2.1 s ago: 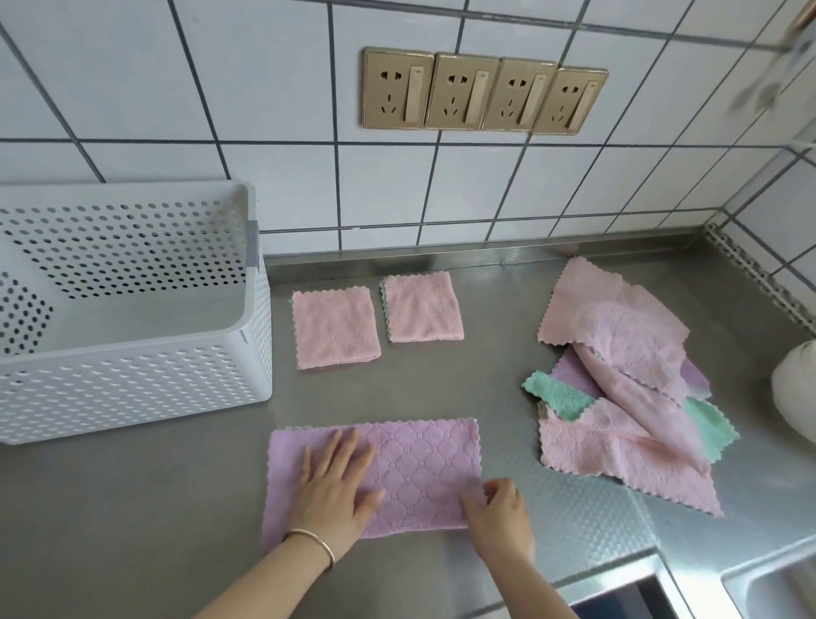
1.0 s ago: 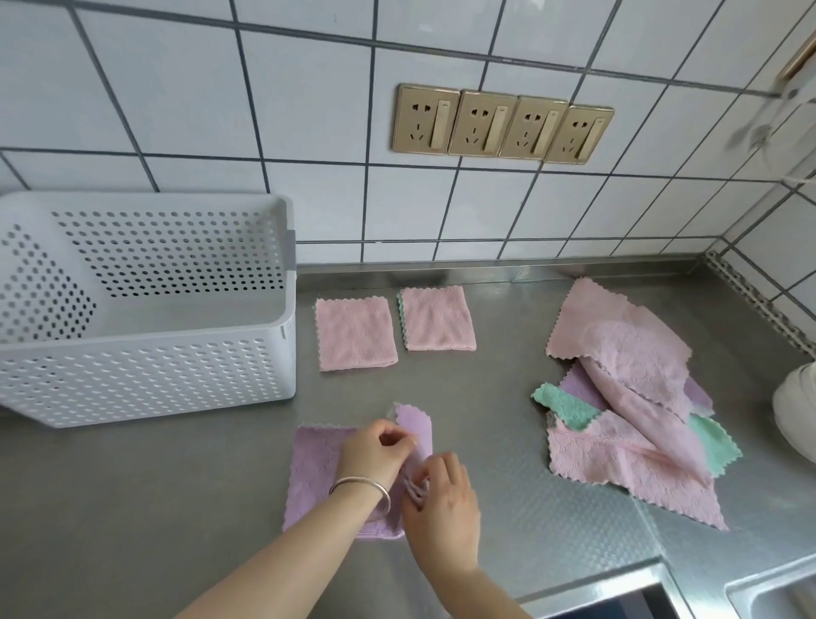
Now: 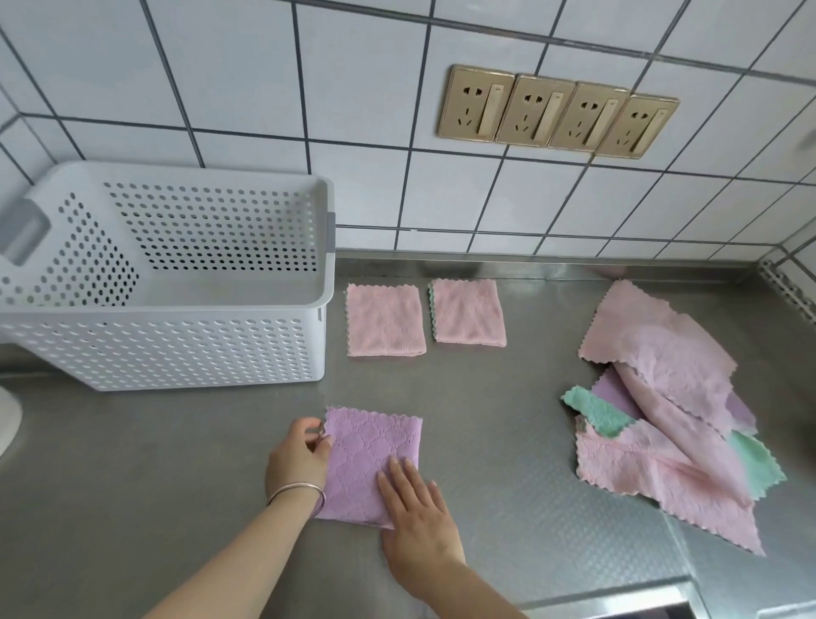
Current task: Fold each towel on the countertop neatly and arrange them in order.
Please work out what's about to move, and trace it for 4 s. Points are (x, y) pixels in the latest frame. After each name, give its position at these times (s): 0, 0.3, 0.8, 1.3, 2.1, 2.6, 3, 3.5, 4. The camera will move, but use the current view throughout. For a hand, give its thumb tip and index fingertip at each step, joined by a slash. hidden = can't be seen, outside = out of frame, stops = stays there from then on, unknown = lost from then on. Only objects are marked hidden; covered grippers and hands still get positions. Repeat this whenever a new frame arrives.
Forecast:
purple towel: (370, 466) (368, 468) (399, 378) (391, 319) (374, 319) (382, 319) stops
green and pink towel: (659, 347) (659, 347) (659, 347) (659, 347) (659, 347) (651, 353) (654, 353) (666, 329) (539, 303)
left hand: (328, 437)/(320, 428) (346, 460)/(315, 454) (379, 370)/(359, 360) (366, 323)/(362, 294) (364, 331)/(345, 307) (536, 382)/(544, 351) (597, 372)/(607, 356) (672, 281)/(676, 278) (492, 215)/(509, 214)
right hand: (382, 534)/(380, 462) (398, 487)/(416, 463) (437, 384)/(442, 391) (423, 316)/(429, 321) (416, 318)/(427, 316) (625, 370)/(634, 368) (649, 365)/(635, 372) (744, 334)/(730, 323) (693, 249)/(692, 244)

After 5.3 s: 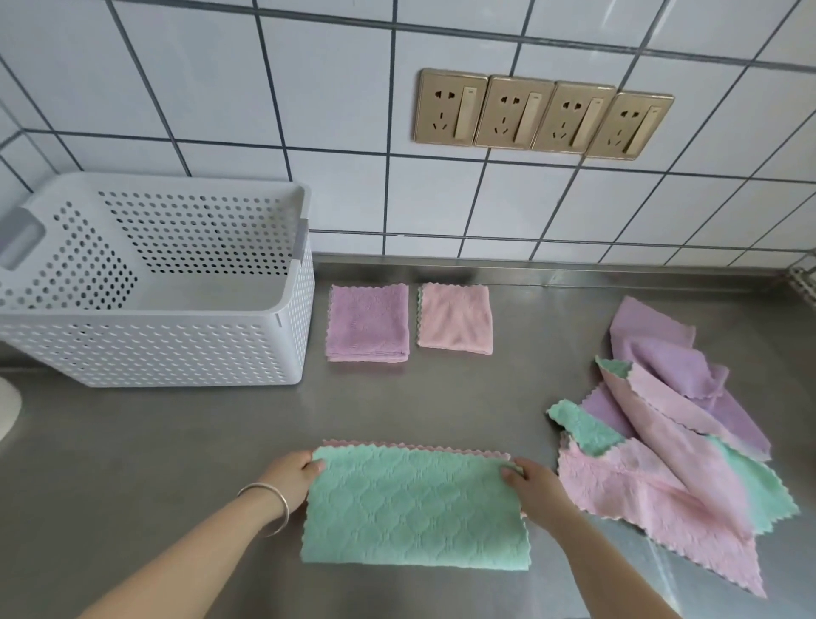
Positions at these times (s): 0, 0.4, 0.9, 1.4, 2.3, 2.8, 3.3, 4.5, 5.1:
green and pink towel: (416, 505) (416, 502) (424, 500) (416, 504) (375, 491) (363, 499) (363, 500) (462, 307) (461, 311)
left hand: (323, 459)/(316, 478) (322, 452)/(309, 457) (383, 490)/(379, 460) (434, 569)/(428, 494) (355, 453)/(367, 462) (325, 473)/(321, 464) (327, 472)/(309, 467) (442, 320)/(437, 293) (444, 341)/(448, 306)
right hand: (504, 472)/(502, 483) (502, 460)/(506, 477) (517, 496)/(540, 488) (508, 543)/(519, 540) (378, 570)/(377, 488) (374, 595)/(374, 503) (359, 547)/(375, 499) (489, 308)/(494, 310) (493, 322)/(502, 316)

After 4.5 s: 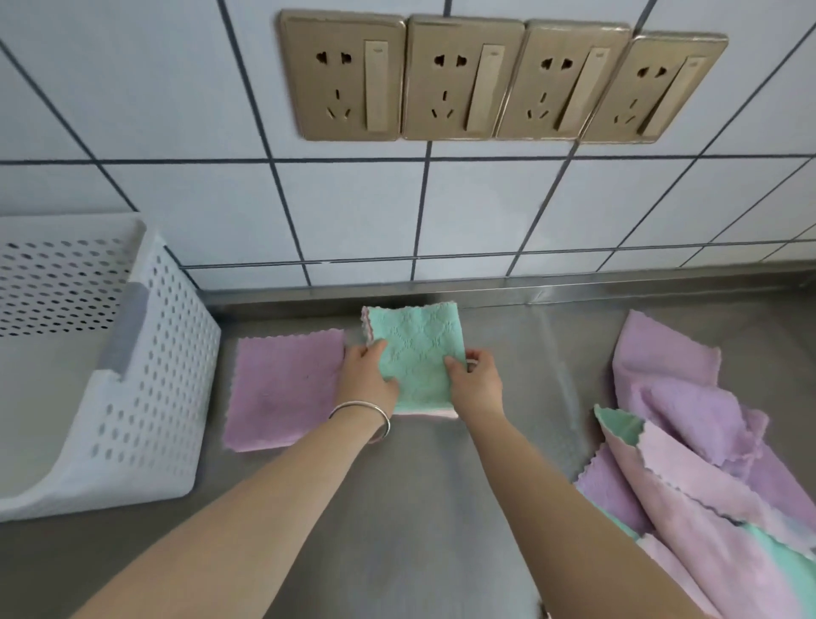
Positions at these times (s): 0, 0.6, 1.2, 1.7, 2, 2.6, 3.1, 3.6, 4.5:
green and pink towel: (708, 517) (708, 517) (737, 541) outside (693, 514) (347, 509) outside outside (361, 610)
left hand: (389, 377)/(384, 336) (393, 405)/(397, 354) (582, 469)/(571, 441) (782, 523)/(709, 489) (531, 478)/(503, 503) (91, 397)/(115, 383) outside outside (233, 551)/(228, 563)
right hand: (451, 355)/(460, 352) (458, 375)/(472, 359) (702, 455)/(692, 450) outside outside (667, 308)/(638, 344) outside outside (488, 551)/(484, 552)

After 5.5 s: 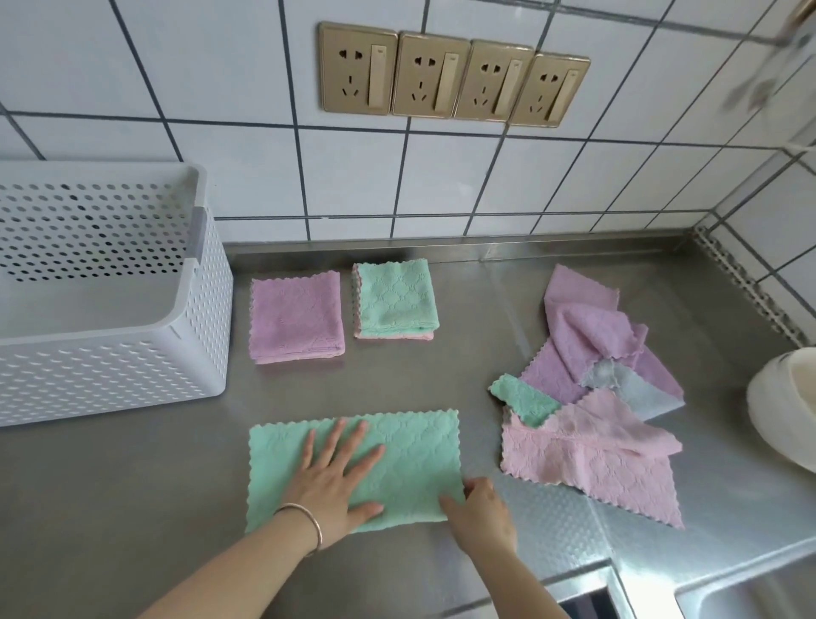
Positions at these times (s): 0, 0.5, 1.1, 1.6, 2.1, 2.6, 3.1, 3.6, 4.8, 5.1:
green and pink towel: (360, 470) (359, 470) (328, 466) (311, 469) (307, 475) (307, 475) (315, 455) (391, 288) (397, 294) (397, 294)
green and pink towel: (589, 449) (589, 449) (589, 449) (589, 449) (589, 449) (589, 449) (589, 449) (589, 449) (603, 441) (615, 442)
left hand: (377, 511)/(369, 462) (395, 434)/(387, 415) (340, 429)/(336, 438) (271, 442)/(267, 446) (251, 456)/(267, 442) (270, 459)/(259, 444) (287, 457)/(262, 479) (370, 301)/(364, 271) (513, 449)/(529, 422) (560, 392)/(559, 395)
right hand: (447, 496)/(462, 487) (429, 484)/(435, 480) (348, 509)/(342, 498) (336, 565)/(315, 472) (345, 564)/(312, 483) (328, 536)/(327, 473) (356, 456)/(357, 459) (424, 288)/(428, 292) (556, 459)/(555, 439) (611, 409)/(618, 407)

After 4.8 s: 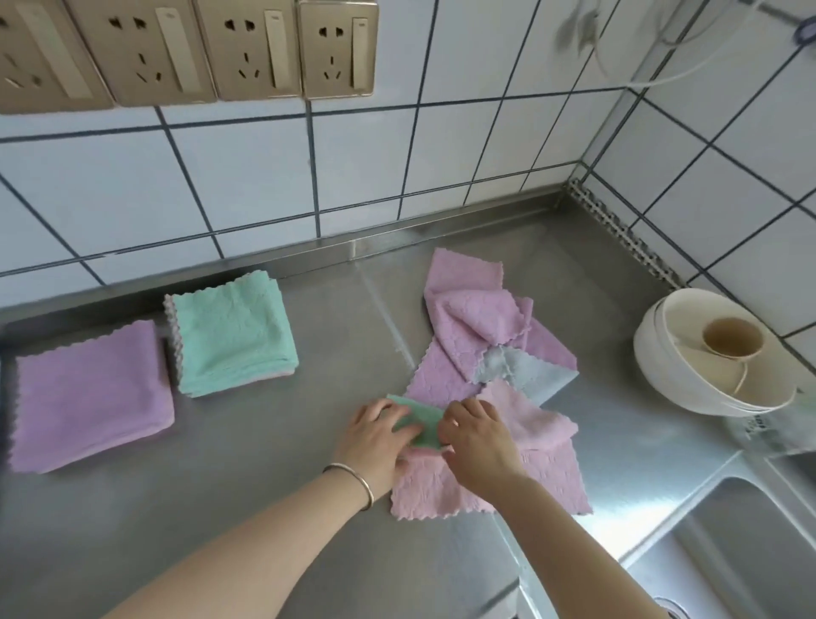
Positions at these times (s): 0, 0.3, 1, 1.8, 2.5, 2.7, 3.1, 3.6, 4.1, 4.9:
green and pink towel: (491, 453) (476, 465) (89, 445) (233, 603) (247, 563) (242, 564) (240, 560) (224, 567) (146, 605) (132, 604)
left hand: (403, 482)/(417, 445) (422, 421)/(429, 419) outside outside (75, 563)/(83, 563) (81, 555)/(64, 583) (191, 614)/(197, 548) (227, 606)/(180, 513) (131, 561)/(110, 614) (55, 575)/(49, 609)
right hand: (452, 478)/(446, 457) (482, 427)/(491, 421) (302, 402)/(294, 407) (333, 565)/(347, 576) (325, 483)/(334, 490) (326, 479)/(345, 483) (338, 568)/(367, 530) (323, 581)/(327, 583) outside outside

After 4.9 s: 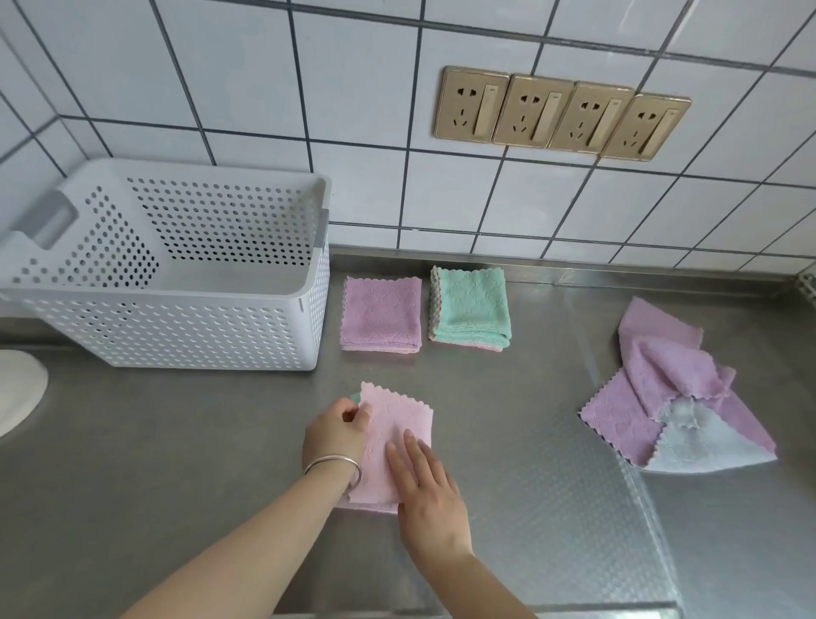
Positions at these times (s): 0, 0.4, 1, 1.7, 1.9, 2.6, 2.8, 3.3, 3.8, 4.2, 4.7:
green and pink towel: (388, 447) (377, 449) (381, 450) (377, 454) (382, 456) (391, 311) (386, 298) (382, 311) stops
left hand: (365, 403)/(360, 420) (343, 411)/(335, 408) (354, 415)/(345, 410) (336, 425)/(329, 427) (348, 441)/(327, 444) (378, 321)/(367, 288) (372, 310)/(365, 279) (367, 321)/(360, 293) (406, 370)/(393, 346) (466, 371)/(446, 350) (463, 361)/(463, 339)
right hand: (405, 517)/(390, 453) (405, 548)/(388, 465) (430, 495)/(406, 437) (397, 492)/(405, 460) (428, 458)/(435, 456) (424, 320)/(428, 329) (416, 303)/(419, 313) (413, 319)/(416, 326) (568, 404)/(576, 389) (679, 401)/(667, 397) (704, 343)/(698, 345)

